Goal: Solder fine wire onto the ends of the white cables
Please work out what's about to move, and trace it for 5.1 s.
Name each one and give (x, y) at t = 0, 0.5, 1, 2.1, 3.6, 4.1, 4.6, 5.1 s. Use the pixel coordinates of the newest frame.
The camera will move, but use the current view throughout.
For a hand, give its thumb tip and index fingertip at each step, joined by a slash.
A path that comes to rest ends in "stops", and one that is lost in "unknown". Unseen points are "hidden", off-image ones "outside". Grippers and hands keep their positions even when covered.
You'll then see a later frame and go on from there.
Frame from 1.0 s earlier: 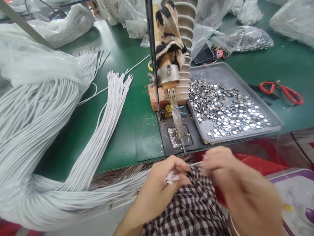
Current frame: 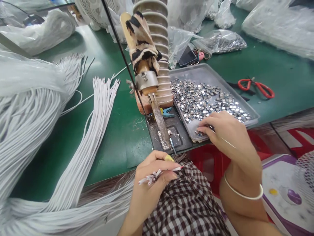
bunch of white cables: (153, 177) (152, 174) (150, 170) (138, 155) (162, 182) (154, 174) (154, 175) (150, 171)
thin solder wire: (227, 142) (206, 165) (217, 169) (196, 173) (227, 173) (207, 159) (202, 161) (217, 161)
small metal connector: hidden (180, 155) (179, 153) (172, 148) hidden hidden hidden hidden
left hand: (176, 170)/(180, 168) (171, 162)/(176, 173) (166, 160)/(171, 171) (158, 150)/(163, 157) (187, 173)/(189, 178) (171, 157)/(178, 165) (172, 159)/(179, 168) (165, 157)/(171, 167)
right hand: (199, 126)/(201, 131) (184, 148)/(181, 155) (196, 150)/(188, 140) (178, 153)/(174, 151) (194, 166)/(194, 182) (204, 119)/(197, 123) (182, 148)/(183, 155) (196, 146)/(190, 133)

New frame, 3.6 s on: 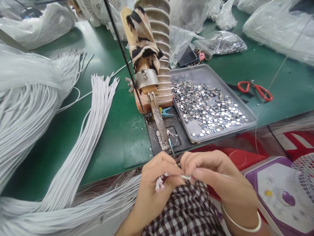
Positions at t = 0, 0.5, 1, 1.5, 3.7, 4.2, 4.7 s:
bunch of white cables: (160, 183) (152, 175) (151, 175) (147, 171) (159, 184) (170, 199) (153, 188)
thin solder wire: (226, 176) (205, 160) (201, 163) (215, 163) hidden (209, 191) (215, 184)
small metal connector: hidden hidden (179, 155) (177, 150) (214, 154) hidden hidden
left hand: (185, 175)/(187, 180) (170, 158)/(176, 166) (170, 159)/(177, 169) (163, 157)/(168, 168) (172, 171)/(179, 175) (182, 183)/(180, 189) (179, 175)/(177, 182)
right hand: (193, 168)/(192, 183) (203, 120)/(197, 123) (181, 148)/(181, 156) (195, 147)/(189, 134) (224, 162)/(205, 144) (181, 181)/(178, 185) (185, 173)/(178, 181)

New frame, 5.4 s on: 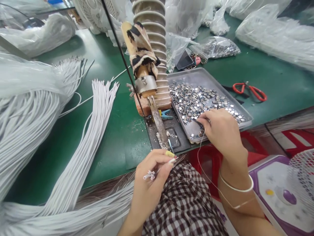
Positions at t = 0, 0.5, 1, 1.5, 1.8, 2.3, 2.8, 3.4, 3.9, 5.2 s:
bunch of white cables: (151, 176) (148, 175) (154, 175) (141, 166) (139, 163) (137, 160) (133, 151) (137, 154) (136, 156) (165, 202)
thin solder wire: (199, 157) (201, 164) (198, 167) (199, 181) (196, 181) (194, 184) (189, 180) (191, 182) (191, 184) (201, 216)
small metal connector: (197, 120) (180, 154) (178, 155) (174, 152) (172, 151) (172, 149) (168, 146) (170, 146) (169, 147) hidden
left hand: (169, 161)/(176, 165) (169, 160)/(174, 168) (170, 161)/(176, 169) (164, 156)/(167, 164) (162, 154)/(164, 162) (162, 156)/(163, 164) (161, 149)/(160, 157) (163, 151)/(162, 160) (162, 153)/(161, 163) (187, 205)/(181, 175)
right hand: (200, 118)/(198, 121) (179, 146)/(183, 154) (181, 147)/(179, 152) (182, 160)/(184, 160) (180, 160)/(180, 158) (180, 162)/(181, 161) (175, 158)/(174, 159) (177, 157)/(176, 158) (175, 160)/(177, 161) (179, 188)/(176, 192)

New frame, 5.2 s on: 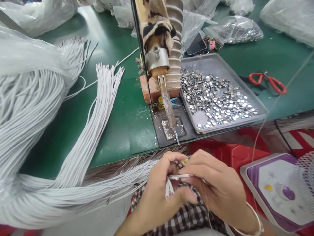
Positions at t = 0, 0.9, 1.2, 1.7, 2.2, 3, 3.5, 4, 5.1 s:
bunch of white cables: (169, 186) (155, 166) (156, 160) (152, 156) (156, 154) (144, 149) (139, 138) (161, 149) (161, 165)
thin solder wire: (206, 200) (222, 156) (201, 141) (207, 153) (212, 155) (205, 166) (199, 163) hidden (208, 141)
small metal connector: hidden hidden hidden (183, 143) (184, 142) (179, 139) (176, 134) (184, 138) hidden
left hand: (193, 190)/(186, 163) (181, 159)/(183, 165) (179, 154)/(182, 156) (175, 148)/(180, 157) (171, 147)/(177, 157) (167, 142)/(172, 153) (166, 135)/(168, 145) (175, 145)/(179, 153) (187, 157)/(194, 156)
right hand: (184, 174)/(181, 176) (198, 134)/(194, 147) (206, 102)/(205, 109) (186, 139)/(183, 144) (196, 134)/(186, 127) (187, 143)/(183, 140) (184, 139)/(181, 134) (222, 154)/(194, 134) (201, 107)/(201, 113)

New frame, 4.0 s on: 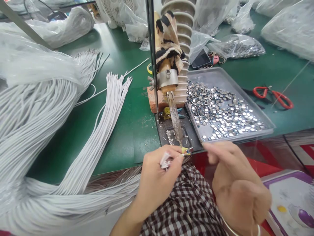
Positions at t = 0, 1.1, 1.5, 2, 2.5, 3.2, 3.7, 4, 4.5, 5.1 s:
bunch of white cables: (165, 161) (166, 178) (160, 169) (160, 166) (151, 161) (147, 150) (155, 159) (192, 186) (178, 191) (162, 170)
thin solder wire: hidden (213, 154) (225, 153) (227, 176) (217, 185) (216, 183) (237, 196) (235, 194) (243, 189) (210, 155)
small metal connector: hidden hidden (197, 145) (190, 154) (185, 152) (183, 147) (185, 149) hidden hidden hidden
left hand: (179, 157)/(184, 166) (192, 171)/(199, 171) (181, 160)/(187, 170) (177, 159)/(184, 172) (171, 153)/(179, 163) (171, 148)/(177, 155) (173, 156)/(178, 166) (197, 179)/(208, 191) (199, 176)/(199, 181) (180, 158)/(187, 166)
right hand: (230, 172)/(200, 148) (205, 119)/(205, 124) (200, 142)/(200, 147) (204, 147)/(192, 141) (197, 158)/(193, 156) (190, 153)/(189, 151) (209, 161)/(204, 157) (202, 175)/(202, 179) (207, 174)/(206, 185) (209, 124)/(203, 128)

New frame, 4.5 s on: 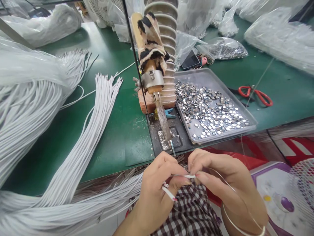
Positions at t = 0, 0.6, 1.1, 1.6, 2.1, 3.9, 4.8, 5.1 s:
bunch of white cables: (168, 191) (153, 171) (151, 172) (149, 171) (142, 162) (150, 161) (173, 177) (172, 176)
thin solder wire: (227, 184) (201, 153) (201, 168) (208, 171) (202, 175) hidden (227, 189) (226, 186)
small metal connector: hidden (195, 121) (182, 155) (180, 154) (176, 151) (178, 150) hidden hidden
left hand: (188, 175)/(189, 179) (171, 158)/(177, 165) (171, 161)/(177, 171) (169, 160)/(174, 170) (164, 154)/(168, 164) (170, 159)/(173, 167) (186, 171)/(184, 182) (186, 172)/(185, 180)
right hand: (195, 172)/(195, 183) (199, 123)/(194, 127) (182, 146)/(183, 154) (197, 151)/(189, 134) (185, 153)/(182, 152) unknown

